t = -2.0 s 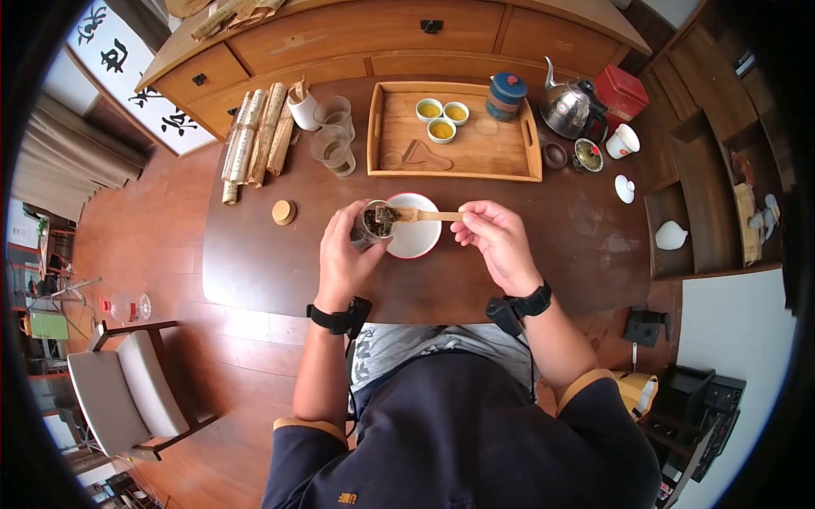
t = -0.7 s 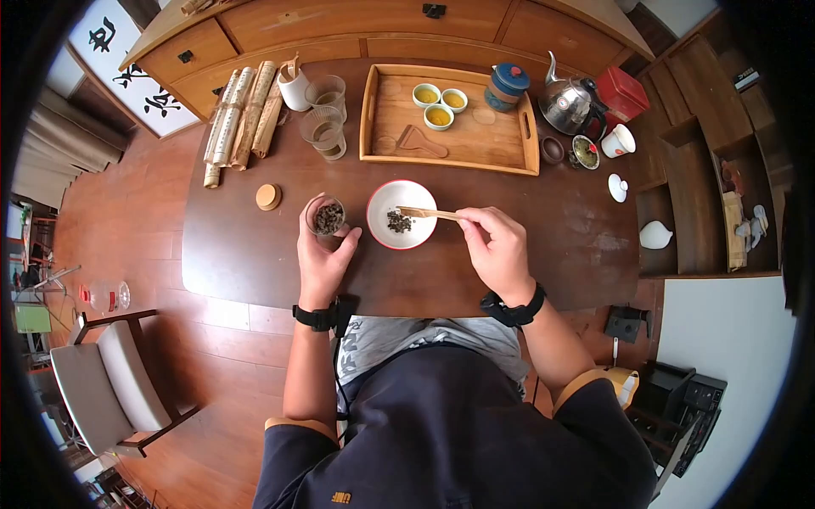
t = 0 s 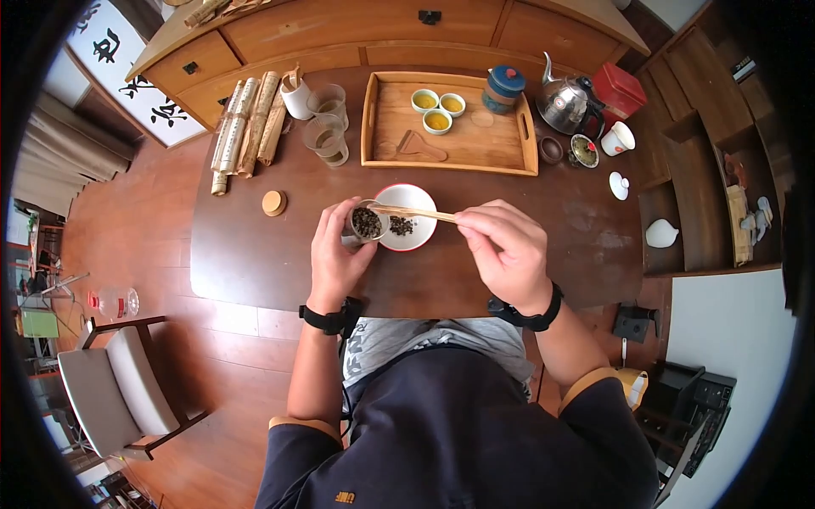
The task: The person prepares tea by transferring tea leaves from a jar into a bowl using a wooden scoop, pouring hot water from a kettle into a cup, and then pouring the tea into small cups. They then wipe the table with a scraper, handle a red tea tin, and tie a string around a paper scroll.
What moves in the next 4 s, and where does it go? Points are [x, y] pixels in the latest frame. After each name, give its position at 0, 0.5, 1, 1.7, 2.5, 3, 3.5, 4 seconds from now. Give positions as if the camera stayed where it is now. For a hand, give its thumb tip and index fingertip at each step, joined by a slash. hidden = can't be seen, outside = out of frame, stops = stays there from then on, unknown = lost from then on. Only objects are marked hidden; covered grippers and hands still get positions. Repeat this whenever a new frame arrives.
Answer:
glass tea jar: [363, 224] [367, 227] [368, 228] [369, 226] [341, 222] [326, 210] [331, 211] [333, 210]
wooden tea scoop: [418, 213] [397, 213] [411, 215] [418, 210] [423, 211] [434, 177] [289, 49] [275, 84]
left hand: [373, 237]/[357, 200] [373, 242]/[359, 203] [377, 245]/[365, 205] [375, 244]/[361, 204] [362, 233]/[336, 203] [350, 220]/[315, 184] [347, 230]/[324, 191] [345, 231]/[326, 192]
right hand: [466, 228]/[462, 216] [447, 220]/[438, 210] [453, 200]/[442, 195] [460, 200]/[451, 197] [460, 219]/[455, 211] [482, 173]/[475, 168] [306, 23]/[307, 25] [275, 67]/[268, 67]

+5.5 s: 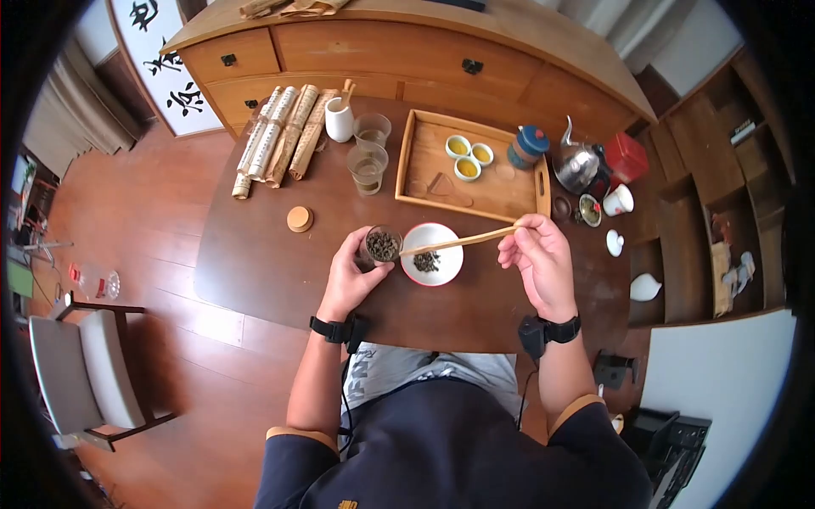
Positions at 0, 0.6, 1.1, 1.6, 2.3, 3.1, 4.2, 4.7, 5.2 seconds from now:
glass tea jar: [378, 247] [405, 262] [395, 264] [401, 262] [407, 261] [407, 261] [414, 260] stops
slim bamboo tea pick: [461, 241] [457, 255] [484, 258] [474, 259] [473, 251] [477, 269] [482, 262] [479, 268] [476, 259]
left hand: [390, 266]/[378, 232] [403, 280]/[400, 244] [393, 279]/[396, 245] [390, 277]/[399, 243] [393, 276]/[403, 240] [394, 273]/[405, 240] [396, 272]/[414, 238] stops
right hand: [522, 229]/[518, 226] [466, 257]/[461, 248] [503, 256]/[498, 254] [489, 261]/[485, 255] [486, 255]/[481, 248] [490, 272]/[486, 265] [494, 265]/[490, 260] [490, 267]/[486, 264] [487, 261]/[483, 256]

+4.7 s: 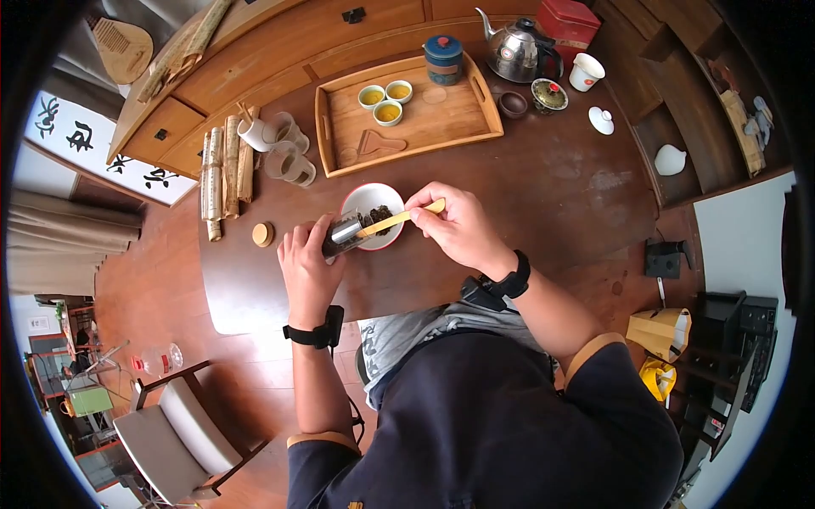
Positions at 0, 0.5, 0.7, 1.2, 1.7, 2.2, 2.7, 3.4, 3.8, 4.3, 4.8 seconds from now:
slim bamboo tea pick: [400, 218] [390, 210] [406, 211] [400, 218] [407, 211] [389, 210] [398, 217] [405, 202] [401, 210] [400, 214] [388, 214]
right hand: [412, 211]/[408, 210] [402, 207]/[398, 203] [420, 206]/[416, 202] [412, 206]/[409, 209] [421, 203]/[417, 203] [400, 206]/[392, 204] [410, 204]/[402, 207] [417, 194]/[407, 196] [411, 204]/[402, 202] [409, 206]/[400, 206] [400, 208]/[393, 207]

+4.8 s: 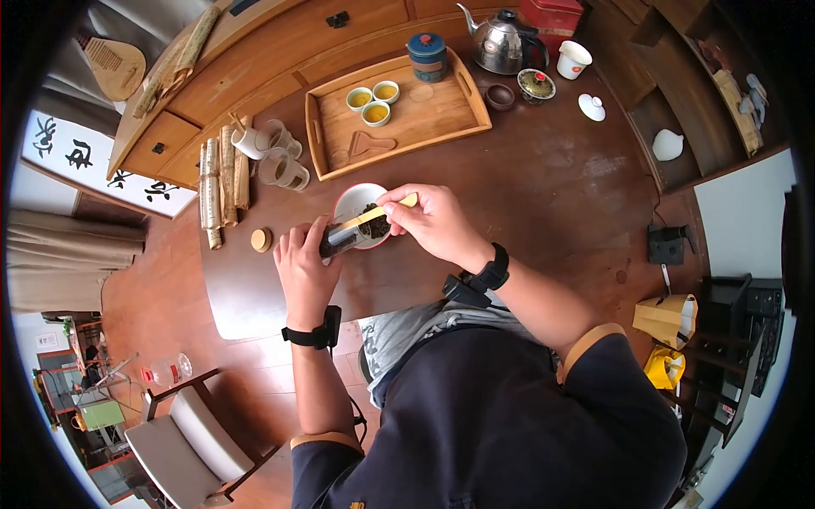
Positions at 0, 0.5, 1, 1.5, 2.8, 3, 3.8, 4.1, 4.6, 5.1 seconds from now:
slim bamboo tea pick: [376, 213] [395, 201] [400, 201] [393, 209] [398, 199] [381, 202] [396, 209] [381, 212] [387, 209] [391, 204]
right hand: [387, 205]/[381, 205] [410, 192]/[400, 192] [414, 194]/[404, 192] [403, 196]/[397, 200] [416, 183]/[408, 189] [399, 193]/[389, 194] [411, 195]/[403, 199] [402, 196]/[390, 200] [404, 196]/[395, 199] [407, 195]/[398, 195]

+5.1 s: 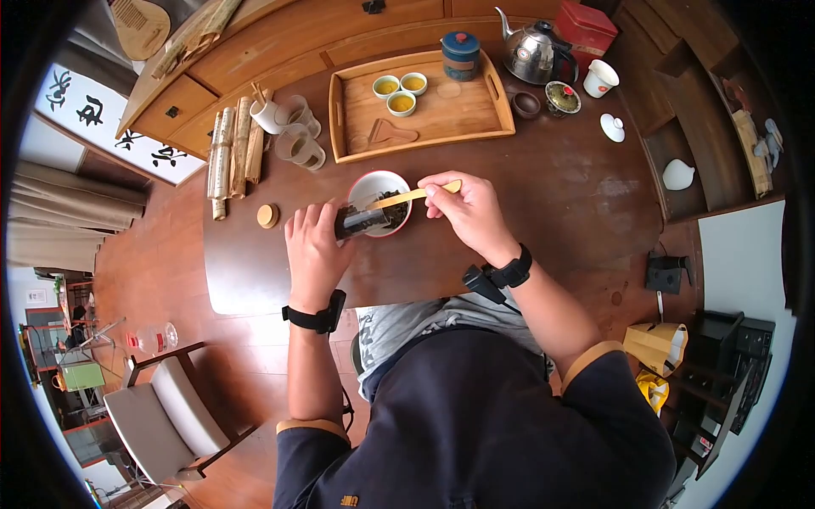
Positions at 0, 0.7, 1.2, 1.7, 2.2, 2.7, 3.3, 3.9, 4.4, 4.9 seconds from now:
slim bamboo tea pick: [411, 195] [414, 193] [414, 193] [409, 198] [397, 208] [415, 193] [419, 196] [414, 199] [396, 201] [397, 206]
right hand: [429, 188]/[420, 186] [434, 183]/[423, 184] [435, 182]/[423, 184] [426, 190]/[416, 189] [417, 196]/[405, 197] [436, 184]/[423, 183] [440, 187]/[428, 186] [431, 190]/[420, 190] [414, 195]/[402, 194] [413, 196]/[401, 198]

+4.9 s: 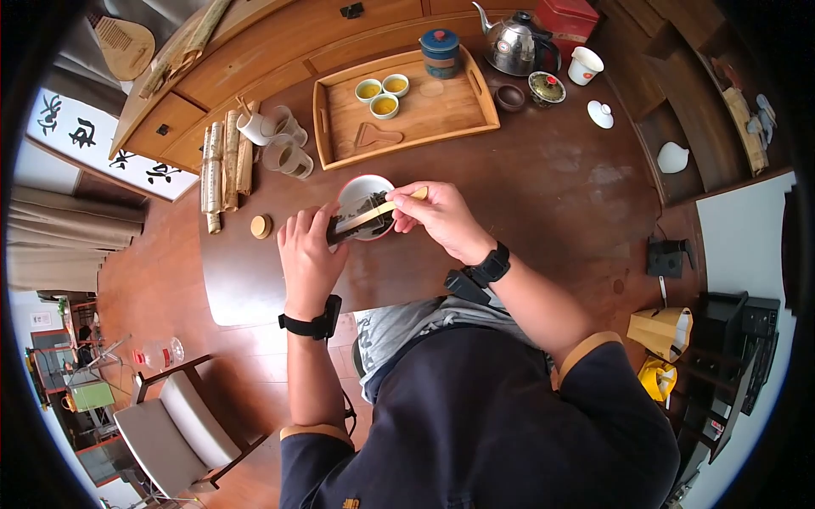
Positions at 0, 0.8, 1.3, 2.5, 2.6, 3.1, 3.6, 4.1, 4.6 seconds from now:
glass tea jar: [352, 225] [346, 228] [347, 227] [312, 232] [306, 232] [295, 238] [291, 240] [289, 227] [295, 213]
slim bamboo tea pick: [382, 209] [382, 205] [390, 206] [420, 195] [418, 194] [419, 191] [408, 199] [407, 196] [254, 87]
left hand: [339, 242]/[334, 205] [331, 244]/[328, 210] [334, 244]/[329, 208] [330, 237]/[303, 212] [316, 237]/[293, 212] [305, 241]/[281, 221] [304, 241]/[277, 226] [313, 230]/[285, 212] [312, 224]/[288, 207]
right hand: [398, 198]/[386, 200] [401, 193]/[391, 194] [403, 197]/[395, 198] [445, 184]/[434, 183] [444, 184]/[433, 184] [436, 186]/[429, 183] [422, 195]/[416, 191] [426, 188]/[421, 182] [259, 67]/[261, 62]

